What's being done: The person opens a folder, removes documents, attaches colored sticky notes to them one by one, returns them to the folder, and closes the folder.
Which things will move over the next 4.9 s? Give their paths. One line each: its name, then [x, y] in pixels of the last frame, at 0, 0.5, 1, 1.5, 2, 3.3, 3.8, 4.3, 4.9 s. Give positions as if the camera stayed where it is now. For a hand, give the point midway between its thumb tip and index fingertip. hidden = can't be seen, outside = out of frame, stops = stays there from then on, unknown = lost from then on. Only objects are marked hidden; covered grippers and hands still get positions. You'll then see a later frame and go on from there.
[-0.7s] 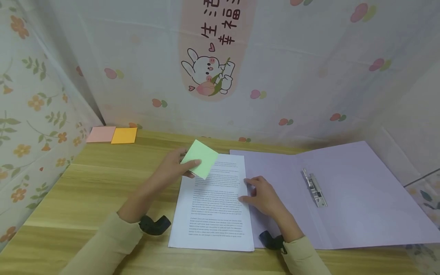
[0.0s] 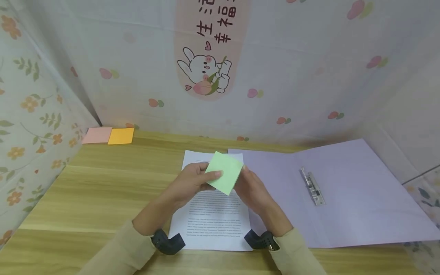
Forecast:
green sticky note pad: [224, 173] [228, 177] [229, 178] [226, 177] [222, 181] [214, 183] stops
left hand: [225, 173] [230, 179] [231, 181] [228, 180] [230, 181] [216, 165] [216, 164] [214, 164] [211, 164]
right hand: [233, 164] [234, 174] [235, 176] [232, 172] [231, 172] [214, 189] [215, 188] [219, 186] [224, 182]

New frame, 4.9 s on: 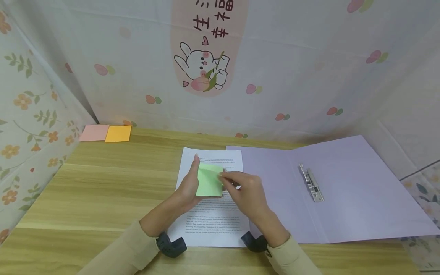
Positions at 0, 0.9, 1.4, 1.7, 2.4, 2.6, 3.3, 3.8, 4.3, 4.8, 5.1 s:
green sticky note pad: [209, 183] [206, 179] [196, 178] [188, 179] [138, 177] [140, 181] [143, 185] stops
single green sticky note: [212, 176] [223, 167] [224, 164] [226, 163] [222, 164] [223, 165] [221, 166] [218, 166] [211, 171] [207, 182] [204, 185]
left hand: [209, 162] [209, 159] [202, 159] [192, 157] [147, 167] [145, 171] [144, 181] [167, 173] [203, 169] [197, 176] [195, 179]
right hand: [222, 179] [234, 168] [234, 166] [236, 165] [231, 167] [231, 168] [230, 169] [228, 171] [218, 181] [222, 174] [218, 177]

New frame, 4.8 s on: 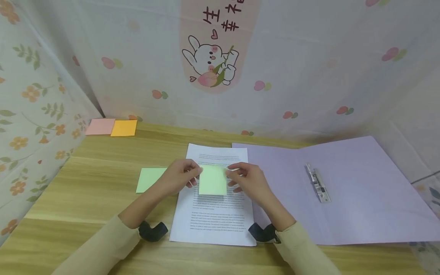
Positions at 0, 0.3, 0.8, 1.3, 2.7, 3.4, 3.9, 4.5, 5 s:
single green sticky note: [212, 180] [210, 182] [206, 183] [205, 182] [206, 183] [205, 183] [198, 186] [205, 183] [206, 183]
left hand: [203, 173] [200, 176] [197, 176] [196, 175] [198, 176] [204, 186] [202, 187] [203, 188] [197, 177]
right hand: [228, 172] [224, 175] [219, 175] [219, 175] [219, 175] [222, 175] [197, 183] [214, 185] [216, 187]

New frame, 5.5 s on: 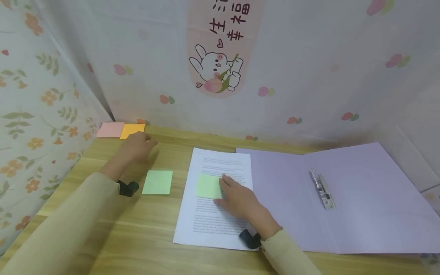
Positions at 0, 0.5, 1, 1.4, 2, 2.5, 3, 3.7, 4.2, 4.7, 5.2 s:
orange sticky note pad: [133, 130] [133, 130] [136, 129] [139, 132] [142, 137] [140, 135] [139, 132] [140, 134] [155, 145] [188, 160] [208, 176]
left hand: [155, 143] [128, 134] [132, 134] [134, 138] [135, 141] [138, 142] [138, 137] [141, 121] [158, 130] [192, 143] [214, 161]

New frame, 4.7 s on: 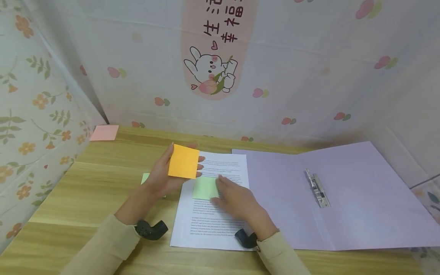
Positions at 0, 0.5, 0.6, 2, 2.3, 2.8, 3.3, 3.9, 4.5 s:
orange sticky note pad: [184, 161] [204, 176] [208, 180] [205, 183] [204, 183] [199, 178] [170, 172] [129, 174] [126, 181]
single orange sticky note: hidden hidden hidden [211, 174] [216, 173] [225, 165] [228, 165] [228, 166] [231, 166]
left hand: [188, 144] [210, 162] [212, 165] [212, 163] [212, 163] [204, 160] [179, 161] [135, 168] [127, 172]
right hand: [216, 190] [212, 180] [207, 184] [216, 180] [222, 175] [235, 165] [237, 166] [237, 167] [241, 170]

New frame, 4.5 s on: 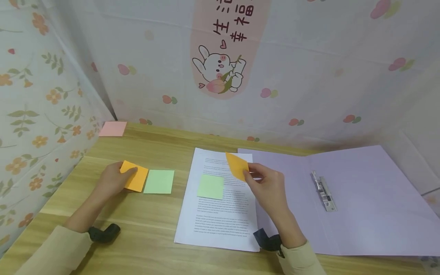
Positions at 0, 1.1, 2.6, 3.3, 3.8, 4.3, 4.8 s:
single orange sticky note: [237, 166] [243, 173] [238, 185] stops
left hand: [134, 169] [160, 166] [231, 177] [220, 181] [230, 190] [232, 191] [233, 194]
right hand: [246, 170] [251, 176] [252, 176] [250, 178] [250, 178] stops

